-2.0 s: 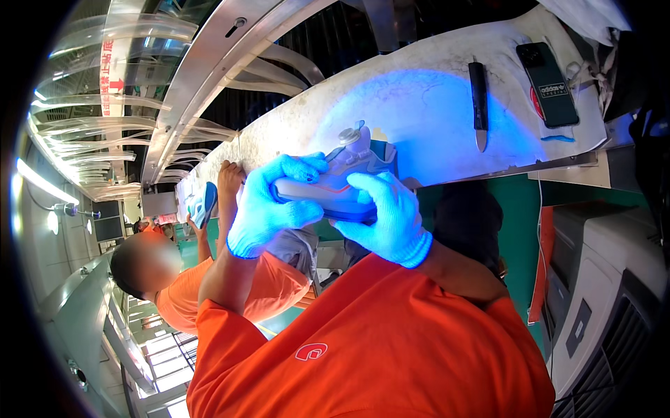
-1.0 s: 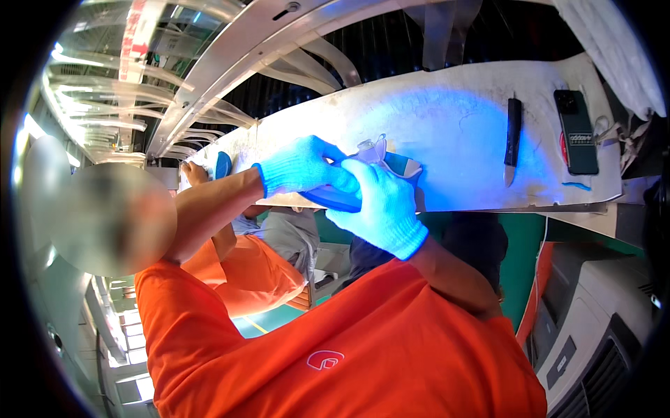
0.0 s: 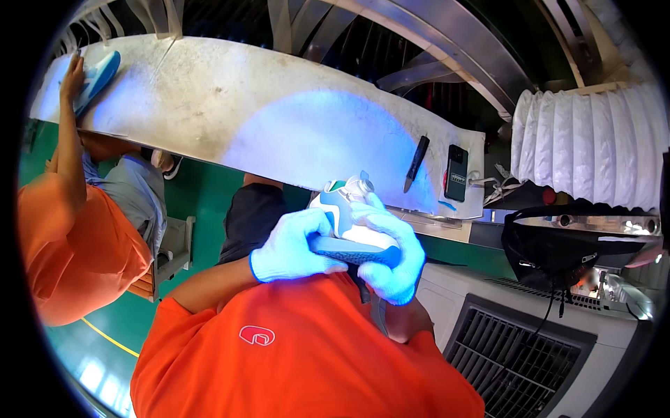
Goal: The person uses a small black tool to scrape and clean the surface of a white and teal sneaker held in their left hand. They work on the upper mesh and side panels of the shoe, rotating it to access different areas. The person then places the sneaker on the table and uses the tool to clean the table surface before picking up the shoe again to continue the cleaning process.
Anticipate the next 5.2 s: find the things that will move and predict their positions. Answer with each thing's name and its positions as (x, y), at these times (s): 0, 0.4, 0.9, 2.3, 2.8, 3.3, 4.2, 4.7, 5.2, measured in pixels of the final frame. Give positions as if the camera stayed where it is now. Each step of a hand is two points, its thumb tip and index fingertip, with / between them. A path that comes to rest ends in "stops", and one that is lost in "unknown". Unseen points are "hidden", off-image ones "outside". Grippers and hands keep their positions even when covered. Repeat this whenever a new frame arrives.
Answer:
white and teal sneaker: (351, 222) (309, 221) (310, 211) (342, 223) (335, 214) (331, 209) (349, 224) (304, 164) (308, 160)
left hand: (343, 270)/(325, 240) (306, 283)/(283, 259) (305, 282)/(305, 263) (352, 283)/(339, 262) (350, 278)/(343, 245) (330, 276)/(326, 251) (337, 265)/(326, 234) (305, 197)/(311, 178) (308, 199)/(314, 162)
right hand: (357, 271)/(369, 219) (274, 279)/(297, 236) (293, 295)/(305, 233) (343, 288)/(355, 264) (330, 287)/(351, 250) (317, 283)/(339, 234) (352, 270)/(368, 242) (322, 205)/(332, 160) (322, 198)/(328, 161)

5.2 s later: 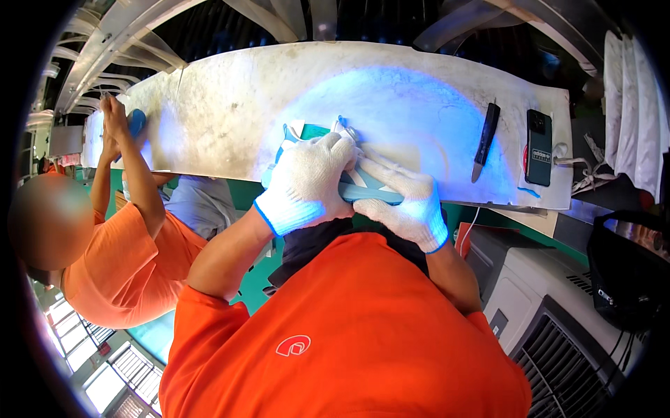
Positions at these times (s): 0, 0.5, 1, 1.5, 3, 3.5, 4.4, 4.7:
white and teal sneaker: (337, 162) (323, 147) (342, 158) (396, 141) (400, 148) (395, 147) (358, 229) (356, 238)
left hand: (347, 203)/(346, 162) (362, 197)/(360, 149) (283, 150)/(283, 121) (332, 191)/(354, 126) (374, 206)/(370, 128) (360, 164)/(385, 61) (353, 264)/(339, 213) (346, 281)/(340, 242)
right hand: (358, 204)/(360, 159) (367, 177)/(369, 146) (383, 165)/(404, 141) (411, 107)/(390, 98) (462, 181)/(461, 77) (430, 167)/(435, 121) (357, 276)/(369, 244) (357, 287)/(362, 253)

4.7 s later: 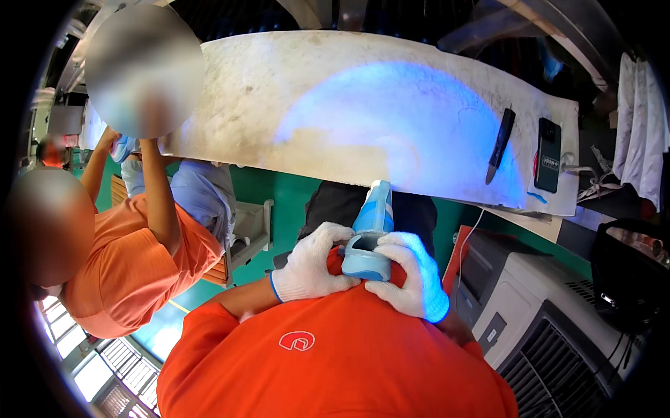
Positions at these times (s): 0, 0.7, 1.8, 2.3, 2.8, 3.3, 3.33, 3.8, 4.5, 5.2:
white and teal sneaker: (370, 232) (363, 221) (360, 220) (361, 223) (365, 221) (363, 213) (363, 214) (353, 196) (341, 146) (348, 137)
black-handled knife tool: (500, 144) (500, 144) (500, 144) (500, 144) (500, 144) (500, 144) (500, 144) (500, 144) (500, 144) (424, 128)
left hand: (355, 277)/(352, 236) (345, 266)/(340, 226) (350, 256)/(338, 225) (348, 259)/(342, 214) (348, 258)/(365, 226) (354, 256)/(363, 172) (353, 262)/(362, 171) (329, 226)/(311, 138) (313, 177)/(296, 103) (304, 184)/(324, 83)
right hand: (368, 283)/(377, 247) (359, 268)/(375, 233) (352, 257)/(373, 227) (360, 256)/(381, 225) (359, 258)/(391, 206) (360, 252)/(394, 172) (359, 257)/(395, 172) (347, 247)/(386, 186) (352, 207)/(432, 141) (426, 100)/(420, 107)

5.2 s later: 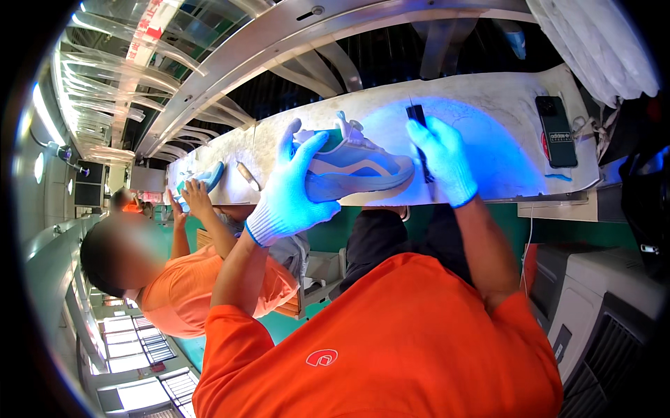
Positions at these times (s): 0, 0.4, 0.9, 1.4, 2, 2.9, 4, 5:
white and teal sneaker: (354, 167) (338, 162) (336, 167) (336, 169) (333, 173) (352, 178) (364, 171) (376, 160)
black-handled knife tool: (423, 148) (364, 125) (373, 136) (364, 139) (352, 134) (381, 164) (383, 173) (410, 156)
left hand: (333, 205)/(325, 135) (340, 204)/(330, 136) (337, 206)/(327, 149) (338, 201)/(323, 154) (339, 200)/(328, 160) (348, 207)/(310, 159) (383, 191)/(344, 148) (380, 185)/(354, 149)
right hand: (412, 126)/(415, 133) (391, 73)/(368, 92) (386, 81)/(368, 105) (383, 80)/(364, 101) (350, 83)/(348, 101) (387, 189)/(394, 149) (387, 193)/(394, 155) (399, 184)/(413, 147)

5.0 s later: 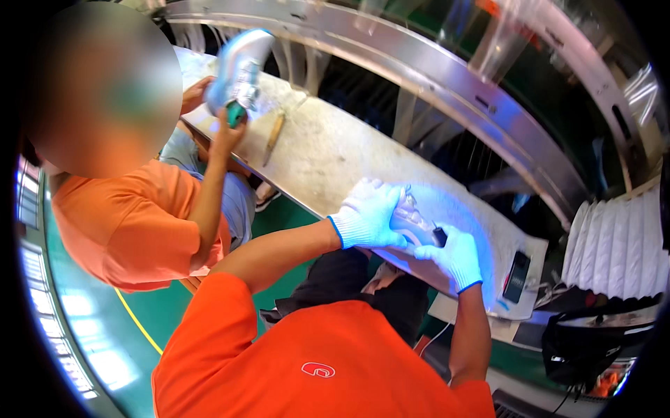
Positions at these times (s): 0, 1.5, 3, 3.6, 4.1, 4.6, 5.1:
white and teal sneaker: (408, 219) (405, 225) (407, 222) (418, 218) (434, 276) (425, 270) (410, 263)
black-handled knife tool: (439, 237) (435, 268) (443, 250) (456, 249) (460, 295) (451, 285) (438, 266)
left hand: (405, 243)/(400, 198) (425, 258)/(438, 240) (421, 259)/(436, 242) (416, 254)/(444, 238) (430, 300)/(439, 282) (425, 293)/(434, 278) (412, 289)/(425, 267)
right hand: (414, 250)/(434, 228) (427, 252)/(422, 243) (436, 230)/(432, 226) (463, 222)/(453, 227) (463, 265)/(454, 269) (437, 259)/(425, 261) (422, 236)/(416, 240)

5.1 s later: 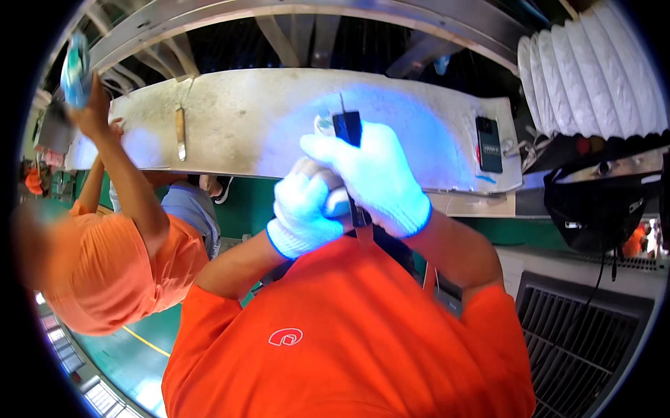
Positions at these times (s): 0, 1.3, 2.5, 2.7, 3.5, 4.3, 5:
white and teal sneaker: (333, 178) (312, 143) (347, 141) (346, 138) (335, 143) stops
black-handled knife tool: (353, 167) (375, 114) (295, 94) (279, 112) (444, 103) (390, 122) (396, 128)
left hand: (354, 204)/(348, 175) (273, 180)/(265, 143) (311, 174)/(303, 140) (315, 169)/(312, 130) (328, 165)/(319, 104) (335, 175)/(345, 112) (348, 172)/(351, 106)
right hand: (312, 143)/(314, 152) (333, 109)/(340, 111) (315, 59)/(305, 83) (319, 25)/(291, 53) (466, 56)/(448, 71) (427, 83)/(405, 93) (439, 94)/(415, 103)

